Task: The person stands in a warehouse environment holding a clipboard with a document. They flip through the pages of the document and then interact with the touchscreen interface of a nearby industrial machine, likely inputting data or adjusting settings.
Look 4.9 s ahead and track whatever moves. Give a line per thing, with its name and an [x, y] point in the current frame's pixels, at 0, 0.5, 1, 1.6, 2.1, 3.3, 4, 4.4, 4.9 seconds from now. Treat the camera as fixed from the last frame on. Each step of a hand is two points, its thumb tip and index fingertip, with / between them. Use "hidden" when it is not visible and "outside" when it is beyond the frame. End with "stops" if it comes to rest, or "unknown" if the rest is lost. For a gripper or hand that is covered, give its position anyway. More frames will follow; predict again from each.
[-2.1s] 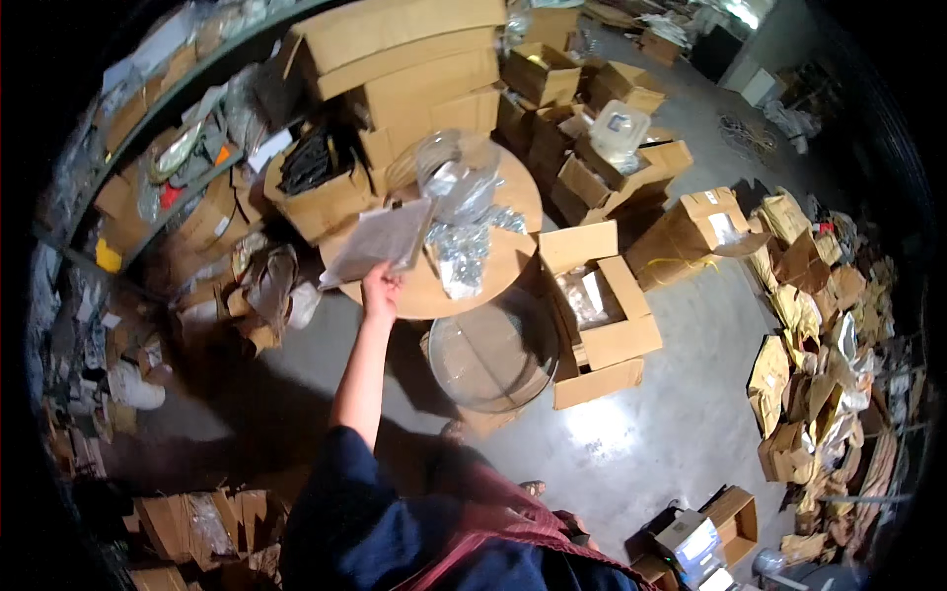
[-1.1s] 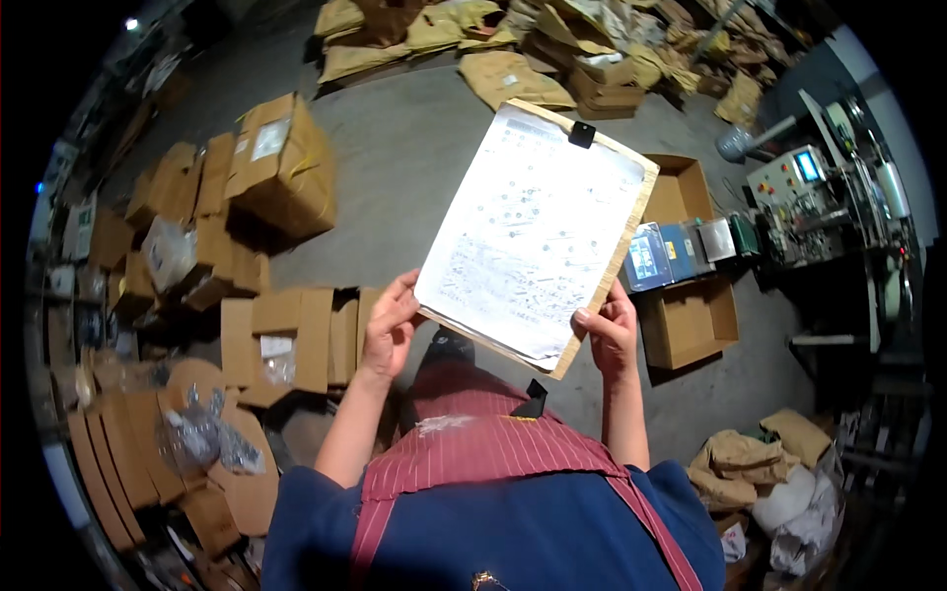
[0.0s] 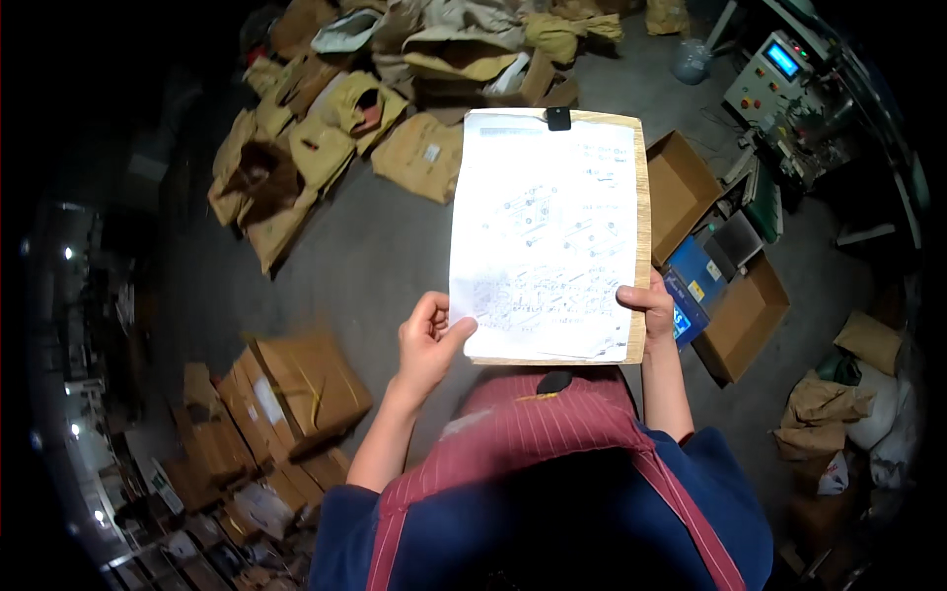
wooden clipboard with papers: [549, 235] [628, 135] [613, 62] [617, 21] [698, 7] outside outside outside outside
left hand: [472, 319]/[463, 310] [537, 171]/[535, 174] [532, 86]/[529, 84] [551, 15]/[556, 15] outside/[664, 1] outside outside outside outside
right hand: [624, 293]/[610, 254] [685, 201]/[670, 171] [664, 109]/[654, 92] [661, 61]/[656, 51] [725, 45]/[719, 39] [725, 24]/[727, 23] [745, 10]/[738, 3] [757, 19]/[755, 16] [750, 15]/[750, 15]

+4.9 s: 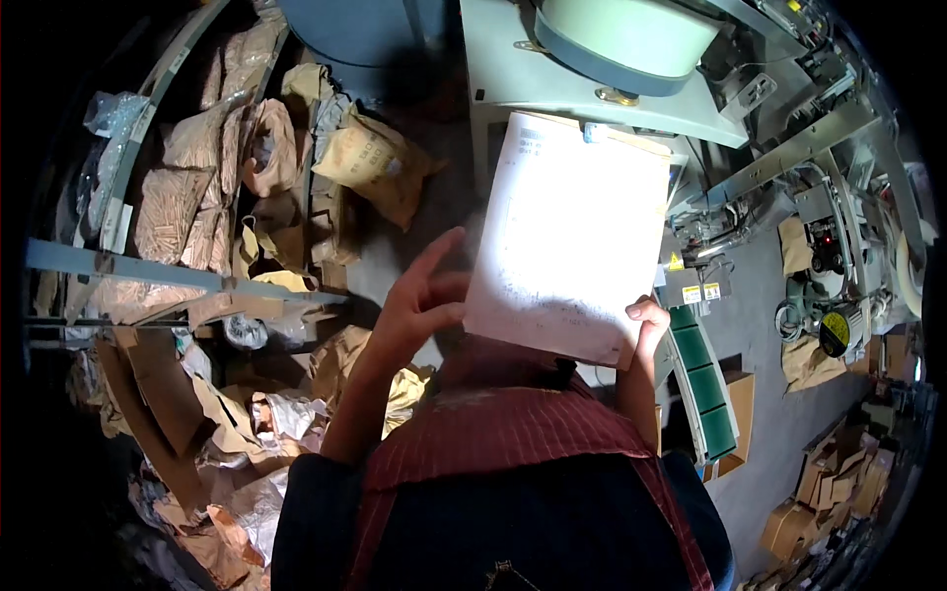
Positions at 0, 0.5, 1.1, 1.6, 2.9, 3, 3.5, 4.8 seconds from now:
wooden clipboard with papers: [570, 239] [576, 249] [599, 270] [592, 273] [583, 275] [583, 275] [586, 278] [593, 282]
left hand: [466, 312]/[459, 238] [465, 294]/[488, 246] [484, 289]/[514, 275] [488, 290]/[506, 280] [485, 301]/[483, 289] [487, 302]/[485, 288] [489, 300]/[499, 285] [488, 296]/[503, 290]
right hand: [637, 316]/[624, 286] [633, 329]/[626, 290] [640, 367]/[634, 324] [635, 372]/[626, 325] [635, 372]/[622, 324] [635, 371]/[621, 322] [629, 371]/[621, 329] [635, 380]/[629, 329]

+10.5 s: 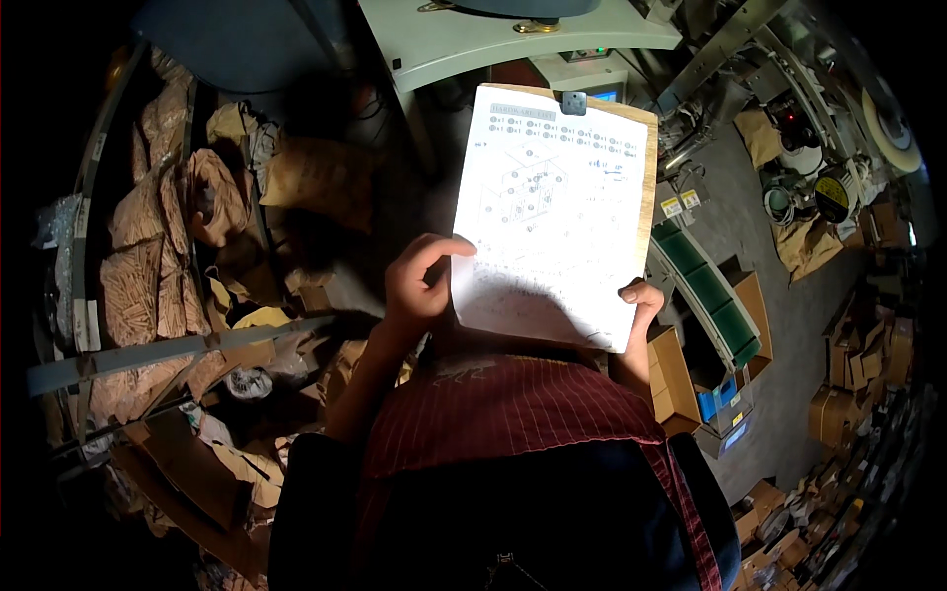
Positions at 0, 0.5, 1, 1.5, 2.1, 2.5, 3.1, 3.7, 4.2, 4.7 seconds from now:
wooden clipboard with papers: [555, 217] [551, 219] [548, 219] [549, 219] [549, 221] [545, 224] [542, 233] [528, 224] [536, 220] [538, 219]
left hand: [461, 262]/[467, 248] [457, 263]/[464, 250] [455, 265]/[462, 251] [457, 265]/[463, 250] [457, 265]/[464, 251] [443, 264]/[448, 252] [336, 129]/[342, 126] [268, 19]/[284, 24] [290, 32]/[303, 48] [289, 31]/[305, 43]
right hand: [635, 295]/[604, 251] [631, 295]/[601, 251] [628, 294]/[598, 254] [631, 294]/[602, 256] [632, 296]/[602, 255] [633, 294]/[604, 265] [634, 301]/[604, 254] [633, 296]/[596, 224] [630, 294]/[593, 216] [633, 289]/[596, 223]

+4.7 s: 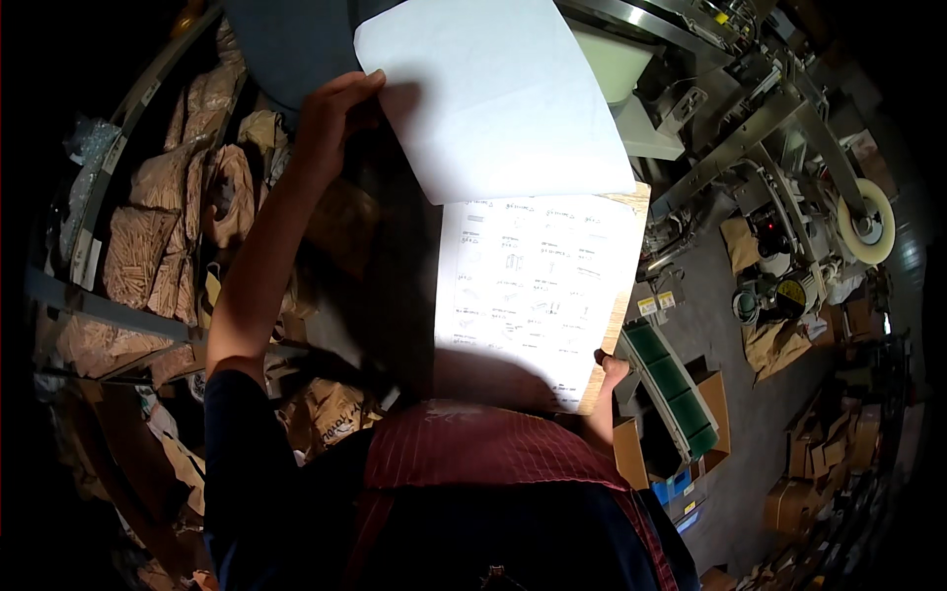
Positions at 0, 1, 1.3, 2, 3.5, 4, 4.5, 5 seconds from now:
left hand: [379, 76]/[385, 91] [375, 90]/[383, 92] [375, 89]/[382, 94] [368, 82]/[379, 93] [353, 85]/[377, 83] [356, 86]/[365, 104] [357, 94]/[375, 99] [356, 95]/[373, 104]

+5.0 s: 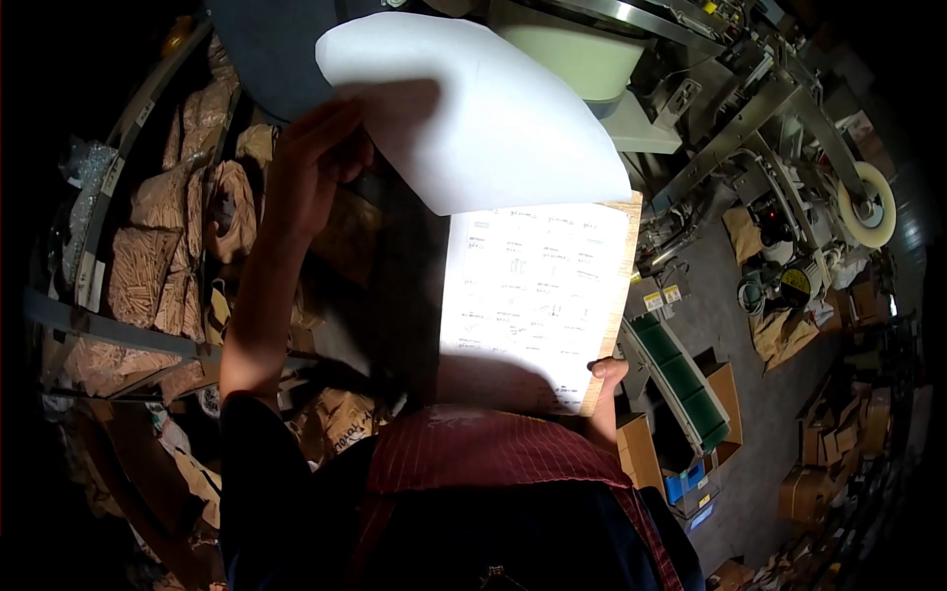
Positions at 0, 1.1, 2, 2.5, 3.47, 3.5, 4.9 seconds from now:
wooden clipboard with papers: [539, 303] [536, 305] [519, 285] [513, 287] [519, 287] [518, 286] [521, 297]
left hand: [347, 109]/[365, 117] [340, 113]/[362, 114] [371, 129]/[383, 109] [378, 142]/[367, 109] [389, 179]/[378, 167] [386, 182]/[373, 170] [430, 365]/[428, 358]
right hand: [599, 372]/[572, 309] [600, 375]/[570, 307] [600, 355]/[565, 291] [593, 350]/[564, 286] [595, 361]/[565, 298] [593, 361]/[563, 298] [598, 362]/[562, 311]

